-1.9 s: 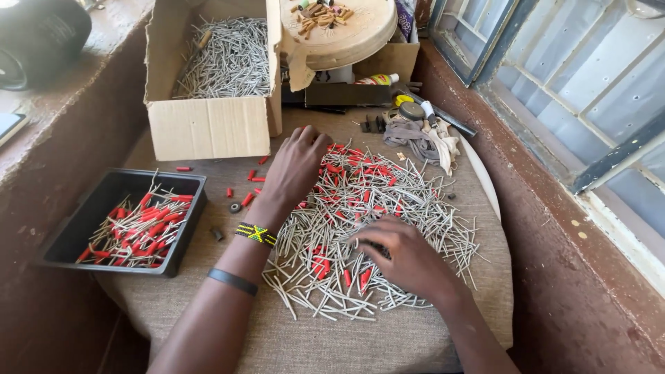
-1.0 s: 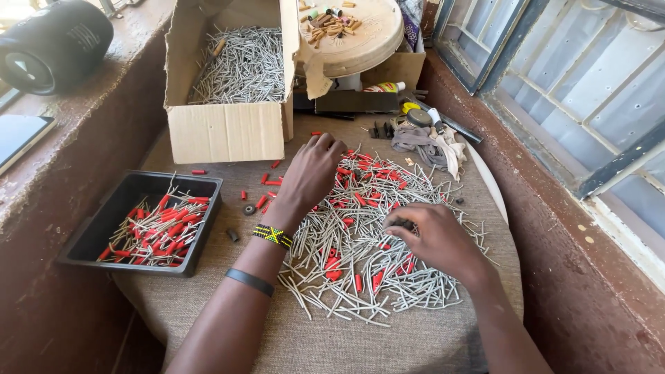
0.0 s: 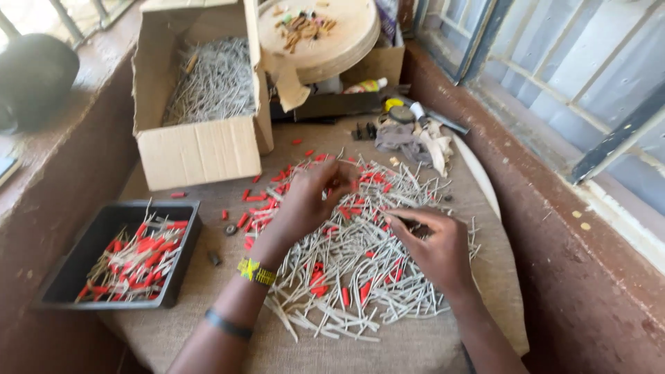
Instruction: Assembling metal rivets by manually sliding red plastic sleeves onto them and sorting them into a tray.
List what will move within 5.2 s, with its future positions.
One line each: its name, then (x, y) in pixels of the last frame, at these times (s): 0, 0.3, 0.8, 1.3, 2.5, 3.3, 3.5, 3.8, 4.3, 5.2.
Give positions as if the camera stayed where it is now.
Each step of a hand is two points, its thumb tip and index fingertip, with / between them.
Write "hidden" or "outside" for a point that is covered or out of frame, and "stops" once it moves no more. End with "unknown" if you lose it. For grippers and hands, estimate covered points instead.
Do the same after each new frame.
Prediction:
red plastic sleeve: (354, 187) (361, 210) (379, 221) (361, 200) (359, 206) (370, 212) (376, 212) (374, 219) (349, 192) (368, 210)
left hand: (353, 192)/(348, 183) (361, 215)/(366, 203) (376, 225)/(383, 214) (354, 203)/(365, 197) (349, 202)/(362, 199) (361, 207)/(372, 201) (370, 213)/(378, 205) (368, 218)/(376, 203) (343, 193)/(351, 183) (364, 209)/(374, 200)
right hand: (385, 221)/(385, 211) (391, 220)/(391, 210) (391, 230)/(386, 219) (382, 234)/(382, 226) (390, 214)/(384, 210) (393, 215)/(386, 212) (395, 215)/(386, 210) (386, 223)/(381, 220) (360, 244)/(361, 232) (399, 208)/(397, 209)

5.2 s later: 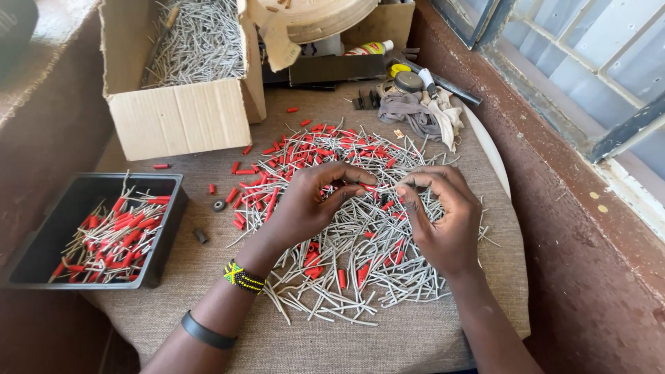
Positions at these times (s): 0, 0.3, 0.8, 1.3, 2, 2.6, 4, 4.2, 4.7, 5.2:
red plastic sleeve: (369, 187) (371, 187) (370, 187) (371, 184) (375, 191) (370, 191) (378, 194) (375, 197) (359, 176) (117, 205)
thin gray metal rivet: (388, 188) (387, 188) (381, 188) (386, 186) (391, 193) (383, 192) (385, 195) (381, 198) (363, 178) (122, 200)
left hand: (364, 186)/(376, 176) (365, 185)/(378, 176) (369, 185)/(380, 178) (364, 180)/(377, 174) (369, 186)/(381, 180) (366, 189)/(375, 183) (375, 194)/(384, 187) (374, 194)/(381, 189) (354, 174)/(361, 168) (110, 210)/(102, 207)
right hand: (403, 185)/(401, 186) (400, 188)/(402, 188) (397, 192)/(396, 189) (405, 187)/(399, 186) (405, 192)/(405, 187) (395, 191)/(393, 190) (393, 195)/(390, 195) (391, 196)/(386, 196) (408, 189)/(407, 181) (390, 201)/(387, 194)

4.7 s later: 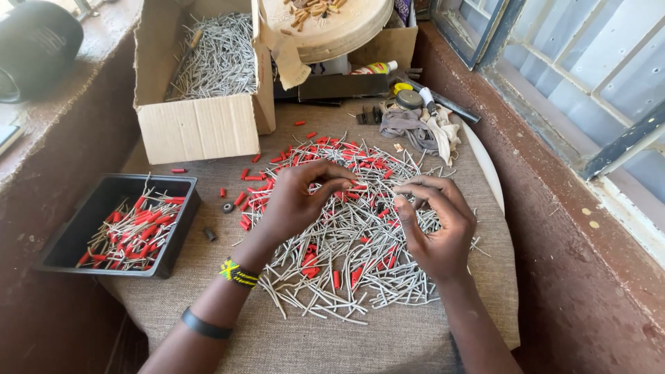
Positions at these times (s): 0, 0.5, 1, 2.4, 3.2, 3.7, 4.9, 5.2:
red plastic sleeve: (353, 183) (138, 201) hidden hidden hidden hidden hidden hidden
thin gray metal rivet: (357, 185) (143, 198) hidden hidden hidden hidden hidden hidden
left hand: (349, 181)/(355, 176) (132, 206)/(125, 203) (266, 198)/(274, 196) (349, 180)/(344, 174) (339, 175)/(338, 170) (336, 175)/(335, 169) (339, 178)/(343, 171) (339, 178)/(342, 172)
right hand: (397, 196)/(397, 188) (382, 207)/(381, 201) (369, 218)/(370, 215) (371, 222)/(356, 211) (396, 237)/(360, 212) (366, 227)/(359, 218) (394, 199)/(385, 198) (367, 207)/(357, 205)

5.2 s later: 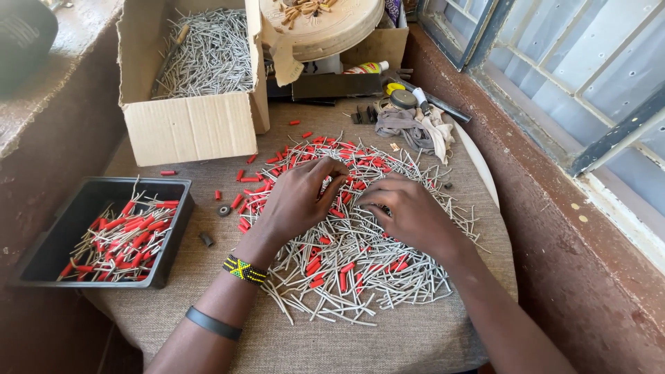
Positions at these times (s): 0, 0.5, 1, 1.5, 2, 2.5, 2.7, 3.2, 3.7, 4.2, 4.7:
red plastic sleeve: (347, 178) (347, 177) (343, 175) (347, 174) (353, 176) (368, 192) (363, 189) (356, 180) (359, 179) (365, 181) (364, 186)
left hand: (342, 178)/(346, 172) (344, 179)/(341, 174) (337, 175)/(339, 168) (338, 172)/(344, 168) (346, 171)/(352, 165) (362, 189)/(369, 182) (355, 182)/(363, 177) (347, 180)/(353, 175) (350, 181)/(354, 175) (356, 183)/(358, 181) (357, 186)/(364, 180)
right hand: (370, 207)/(359, 206) (361, 205)/(355, 198) (362, 187)/(354, 185) (372, 200)/(368, 190) (382, 193)/(373, 188) (376, 199)/(366, 203) (375, 205)/(363, 200) (383, 197)/(364, 190) (391, 183)/(387, 177) (391, 185)/(391, 180) (388, 189)/(390, 184)

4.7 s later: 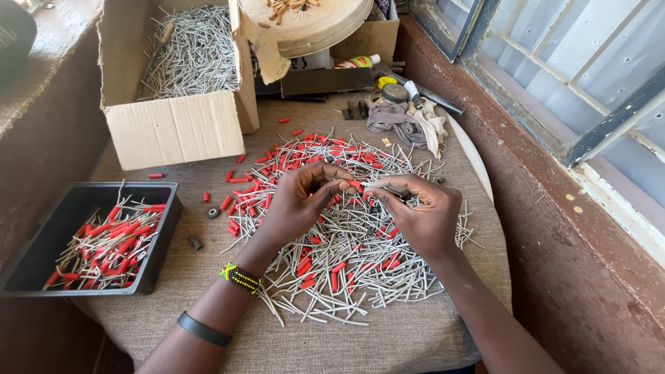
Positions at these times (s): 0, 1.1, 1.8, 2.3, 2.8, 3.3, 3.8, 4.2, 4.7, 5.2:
red plastic sleeve: (353, 184) (353, 179) (347, 172) (351, 175) (356, 179) (353, 176) (353, 177) (351, 176) (357, 184) (356, 176)
thin gray metal rivet: (369, 186) (367, 178) (372, 174) (371, 176) (379, 179) (381, 177) (370, 178) (368, 177) (368, 184) (353, 175)
left hand: (346, 184)/(353, 178) (347, 184)/(352, 175) (338, 172)/(346, 167) (343, 175)/(349, 170) (349, 180)/(355, 173) (348, 178)/(354, 170) (349, 178)/(355, 170) (347, 178)/(353, 170) (355, 192)/(357, 180) (351, 181)/(353, 170)
right hand: (377, 186)/(379, 181) (380, 185)/(376, 177) (389, 171)/(379, 174) (384, 183)/(375, 176) (381, 182)/(376, 179) (386, 181)/(391, 181) (399, 177)/(377, 180) (402, 176)/(382, 181) (393, 180)/(375, 184) (380, 187)/(368, 171)

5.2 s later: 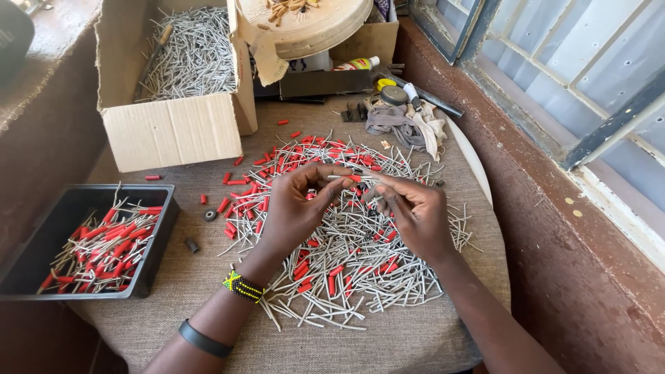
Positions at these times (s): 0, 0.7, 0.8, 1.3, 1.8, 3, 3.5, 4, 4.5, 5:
red plastic sleeve: (354, 179) (358, 181) (356, 185) (357, 187) (133, 188) hidden hidden hidden hidden hidden
left hand: (350, 183)/(351, 172) (351, 185)/(356, 177) (350, 188)/(355, 178) (352, 189)/(356, 180) (116, 199)/(116, 191) (283, 190)/(293, 184) (280, 187)/(284, 183) (293, 166)/(285, 160) (294, 161)/(280, 160) (295, 160)/(284, 157)
right hand: (378, 189)/(366, 173) (376, 187)/(368, 179) (376, 190)/(367, 183) (367, 190)/(359, 190) (368, 198)/(358, 188) (370, 207)/(356, 212) (348, 228)/(336, 220) (317, 231)/(305, 222) (295, 259)/(287, 240) (356, 226)/(331, 219)

